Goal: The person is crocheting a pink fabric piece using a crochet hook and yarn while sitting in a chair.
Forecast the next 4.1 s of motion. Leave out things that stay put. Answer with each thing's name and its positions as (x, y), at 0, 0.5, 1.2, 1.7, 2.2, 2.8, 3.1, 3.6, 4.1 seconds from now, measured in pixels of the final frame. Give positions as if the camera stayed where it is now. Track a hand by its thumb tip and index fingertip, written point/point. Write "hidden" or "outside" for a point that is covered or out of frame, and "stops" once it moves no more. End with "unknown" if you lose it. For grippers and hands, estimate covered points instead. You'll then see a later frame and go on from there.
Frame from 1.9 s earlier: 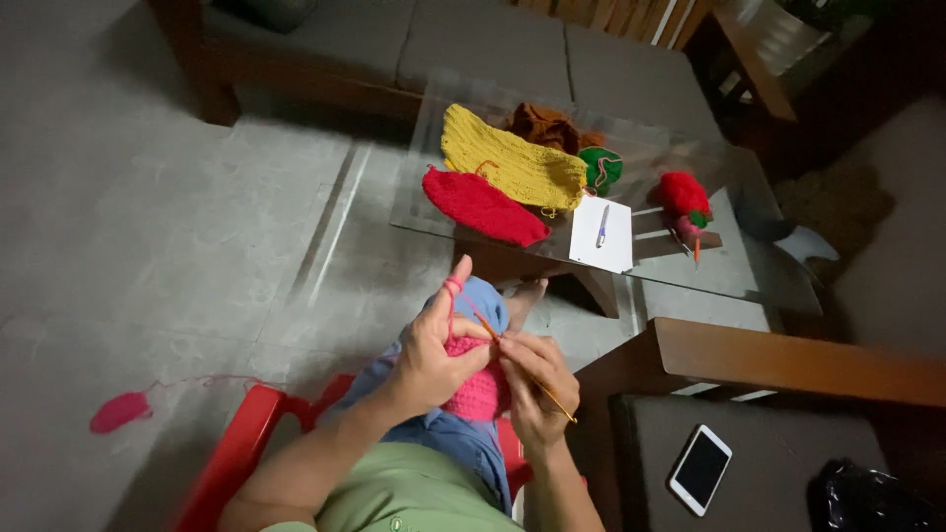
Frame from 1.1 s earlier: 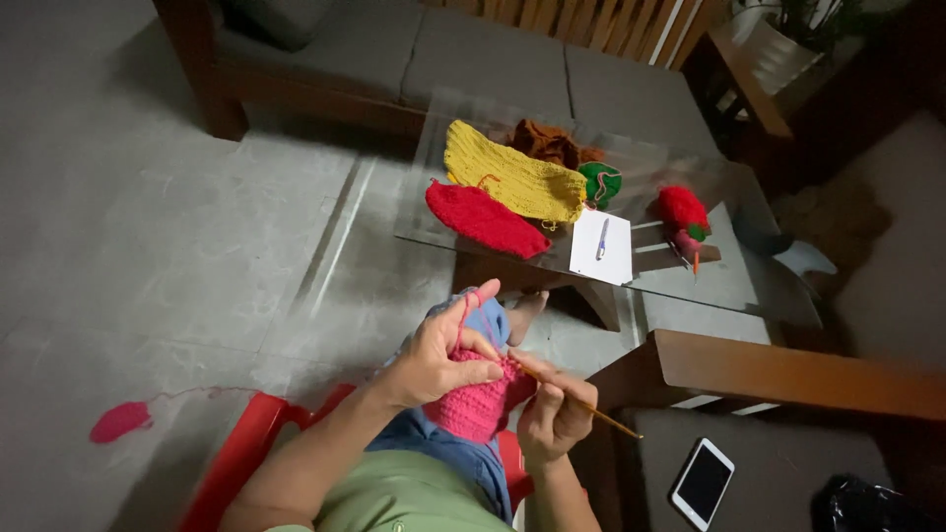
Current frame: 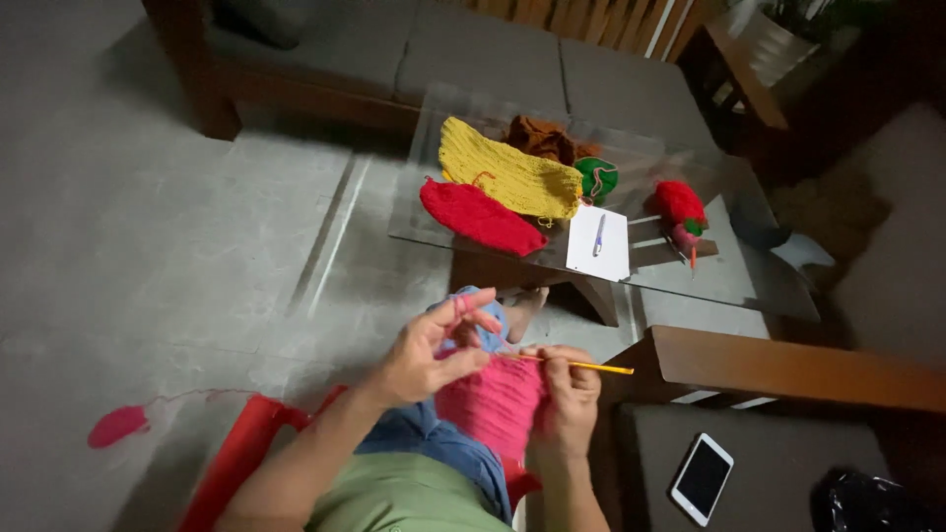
pink crocheted fabric piece: (492, 403) (509, 433) (481, 402) (476, 406) (465, 411) (478, 410) (463, 425) (447, 434) (446, 420)
orange-gold crochet hook: (568, 362) (570, 381) (529, 380) (531, 381) (571, 398) (557, 409) (572, 413) (581, 391) (569, 379)
left hand: (488, 359)/(492, 297) (453, 367)/(453, 359) (501, 365)/(479, 285) (499, 368)/(492, 290) (489, 372)/(500, 305) (493, 371)/(496, 302) (480, 374)/(504, 316) (479, 393)/(522, 356) (474, 390)/(520, 347)
right hand: (550, 362)/(545, 357) (561, 380)/(550, 379) (522, 379)/(508, 360) (525, 392)/(515, 374) (566, 398)/(555, 385) (539, 405)/(541, 392) (566, 414)/(555, 401) (576, 396)/(561, 393) (565, 379)/(555, 377)

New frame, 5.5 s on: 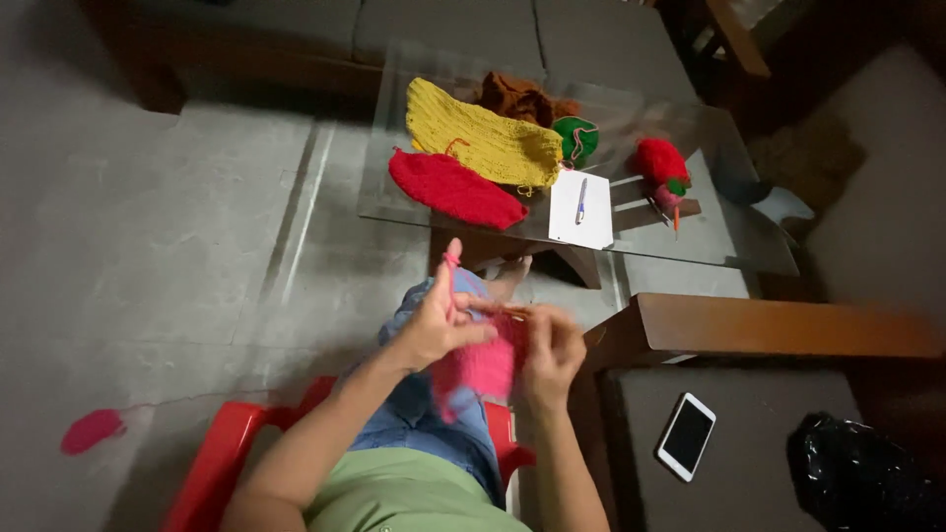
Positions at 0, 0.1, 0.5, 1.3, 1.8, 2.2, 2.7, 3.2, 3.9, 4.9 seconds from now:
pink crocheted fabric piece: (477, 364) (457, 376) (475, 366) (462, 367) (464, 349) (432, 388) (455, 377) (459, 385) (461, 363) (459, 373)
orange-gold crochet hook: (523, 312) (515, 340) (528, 311) (530, 327) (494, 357) (487, 349) (542, 354) (546, 365) (517, 346) (546, 333)
left hand: (493, 343)/(452, 248) (492, 328)/(449, 253) (489, 347)/(451, 239) (457, 340)/(454, 262) (465, 328)/(469, 309) (469, 339)/(455, 270) (468, 341)/(473, 282) (474, 339)/(474, 289) (482, 324)/(457, 259) (471, 332)/(474, 295)
right hand: (536, 311)/(532, 318) (506, 327)/(499, 331) (538, 304)/(524, 304) (528, 316)/(517, 323) (474, 350)/(476, 344) (476, 341)/(473, 339) (536, 353)/(529, 352) (540, 365)/(536, 356) (503, 342)/(506, 332) (552, 333)/(541, 334)

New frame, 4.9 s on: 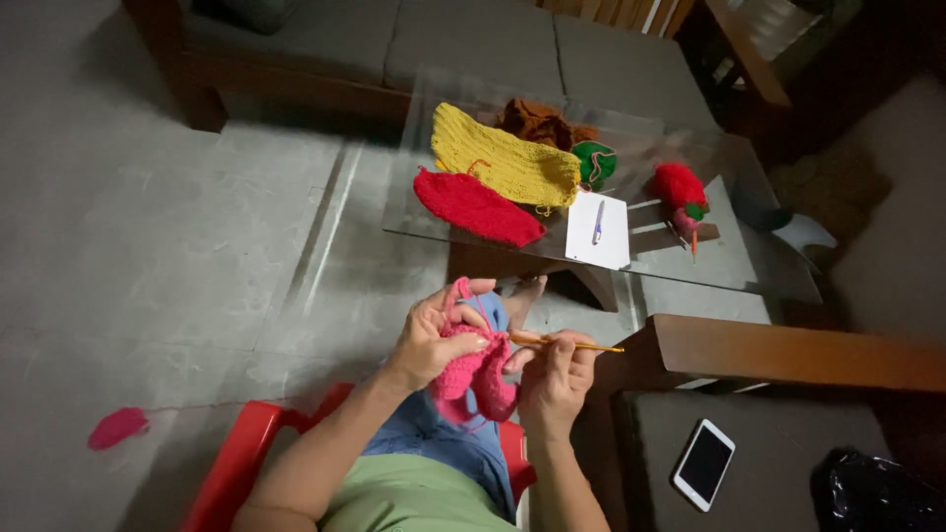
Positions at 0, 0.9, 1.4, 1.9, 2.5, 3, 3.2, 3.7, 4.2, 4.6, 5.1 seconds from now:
pink crocheted fabric piece: (473, 378) (478, 344) (486, 350) (505, 344) (508, 324) (494, 321) (488, 363) (482, 365) (487, 371) (486, 380) (486, 364)
orange-gold crochet hook: (559, 343) (516, 386) (549, 355) (524, 348) (526, 352) (538, 364) (565, 345) (571, 340) (541, 341) (542, 359) (576, 349)
left hand: (485, 339)/(490, 304) (488, 318)/(492, 297) (489, 309)/(480, 262) (507, 326)/(464, 251) (500, 309)/(454, 251) (486, 308)/(478, 259) (495, 331)/(506, 278) (503, 330)/(504, 272) (510, 335)/(497, 261) (513, 344)/(499, 261) (503, 330)/(492, 259)
right hand: (565, 343)/(554, 344) (507, 381)/(510, 359) (529, 367)/(538, 350) (512, 343)/(514, 345) (522, 351)/(526, 346) (532, 367)/(531, 355) (578, 347)/(568, 346) (571, 335)/(563, 331) (549, 336)/(542, 329) (533, 352)/(532, 341) (571, 351)/(566, 341)

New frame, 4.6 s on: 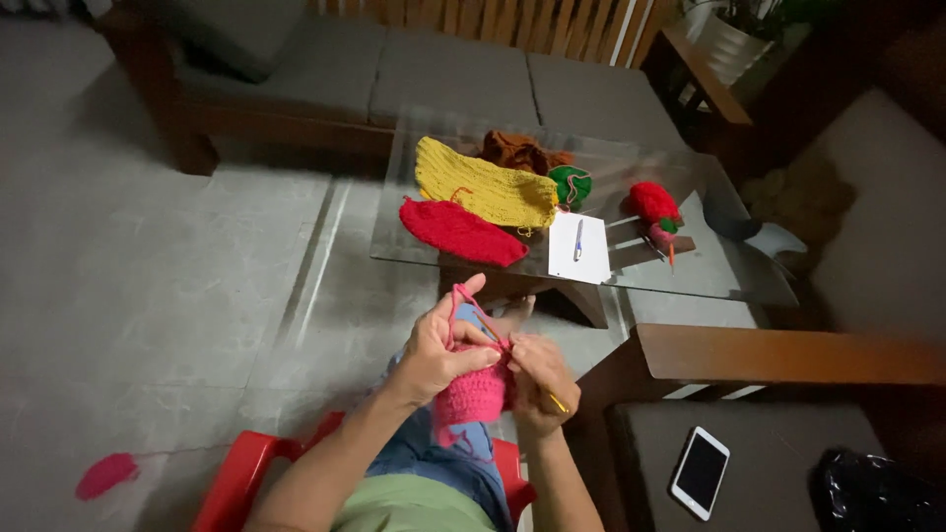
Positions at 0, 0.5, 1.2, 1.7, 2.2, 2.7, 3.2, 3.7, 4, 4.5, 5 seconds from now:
pink crocheted fabric piece: (473, 392) (473, 377) (468, 375) (465, 393) (483, 388) (490, 397) (474, 407) (469, 401) (457, 404) (457, 398) (467, 402)
orange-gold crochet hook: (525, 368) (557, 357) (545, 372) (541, 344) (539, 350) (532, 341) (545, 345) (530, 368) (505, 377) (547, 392) (535, 369)
left hand: (497, 356)/(481, 278) (487, 343)/(474, 277) (484, 337)/(465, 276) (488, 368)/(483, 289) (492, 347)/(468, 268) (495, 363)/(457, 267) (483, 377)/(477, 277) (472, 369)/(467, 282) (480, 362)/(462, 283) (476, 361)/(476, 297) (491, 371)/(487, 300)
right hand: (516, 362)/(514, 352) (553, 359)/(547, 350) (537, 372)/(534, 358) (550, 341)/(535, 340) (543, 352)/(534, 345) (548, 335)/(535, 336) (552, 339)/(541, 342) (533, 359)/(526, 367) (491, 374)/(493, 366) (540, 396)/(541, 387) (535, 371)/(522, 360)

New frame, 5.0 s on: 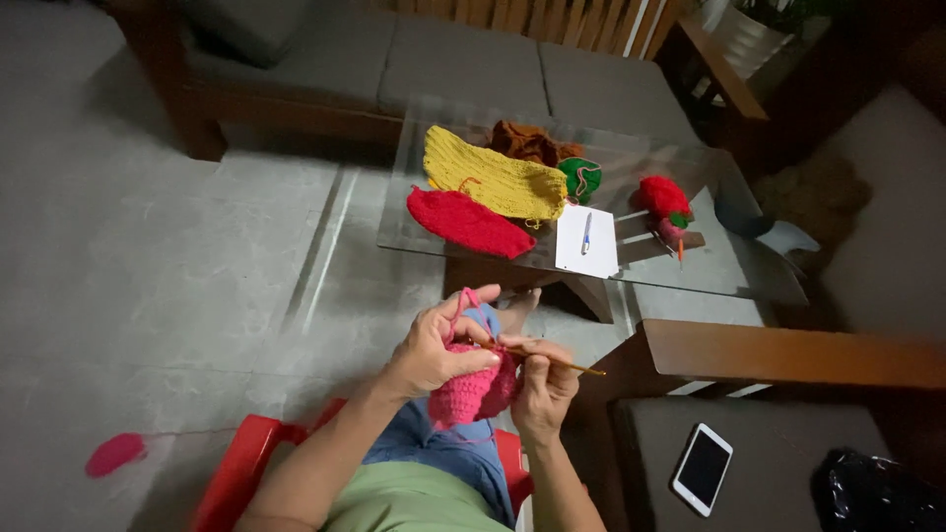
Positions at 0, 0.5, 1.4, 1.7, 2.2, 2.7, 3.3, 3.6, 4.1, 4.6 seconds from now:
orange-gold crochet hook: (541, 358) (514, 359) (520, 362) (529, 348) (566, 360) (561, 351) (535, 350) (523, 360) (561, 363) (567, 373)
left hand: (498, 359)/(495, 288) (493, 351)/(476, 280) (500, 361)/(470, 277) (498, 363)/(479, 284) (484, 353)/(489, 344) (490, 362)/(504, 320) (506, 357)/(463, 260) (497, 355)/(467, 275) (492, 348)/(476, 267) (491, 365)/(500, 297)
right hand: (541, 360)/(528, 349) (500, 354)/(501, 348) (506, 350)/(509, 342) (528, 349)/(520, 341) (563, 361)/(554, 352) (557, 349)/(545, 348) (535, 352)/(529, 345) (506, 353)/(504, 348) (557, 363)/(546, 354) (559, 373)/(550, 365)

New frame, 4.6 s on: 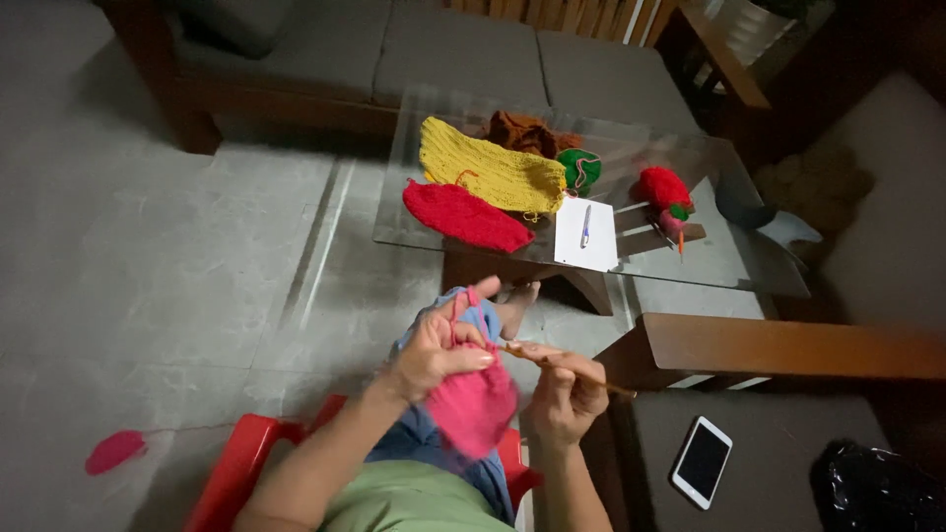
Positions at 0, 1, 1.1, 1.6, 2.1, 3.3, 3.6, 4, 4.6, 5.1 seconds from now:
pink crocheted fabric piece: (473, 405) (485, 388) (485, 385) (491, 384) (490, 389) (486, 385) (489, 385) (489, 386) (488, 396) (479, 399)
orange-gold crochet hook: (568, 371) (572, 362) (554, 354) (548, 358) (555, 341) (540, 344) (541, 340) (562, 349) (560, 348) (554, 346)
left hand: (490, 362)/(500, 293) (493, 358)/(492, 352) (496, 357)/(498, 341) (501, 360)/(491, 287) (497, 361)/(483, 277) (500, 359)/(487, 282) (493, 358)/(484, 283) (488, 357)/(482, 283) (500, 366)/(494, 293) (478, 364)/(492, 306)
right hand: (559, 371)/(550, 363) (571, 367)/(560, 354) (556, 361)/(545, 349) (557, 365)/(538, 347) (569, 341)/(552, 335) (539, 355)/(540, 343) (552, 338)/(541, 338) (558, 348)/(551, 349) (568, 349)/(557, 343) (556, 345)/(547, 347)

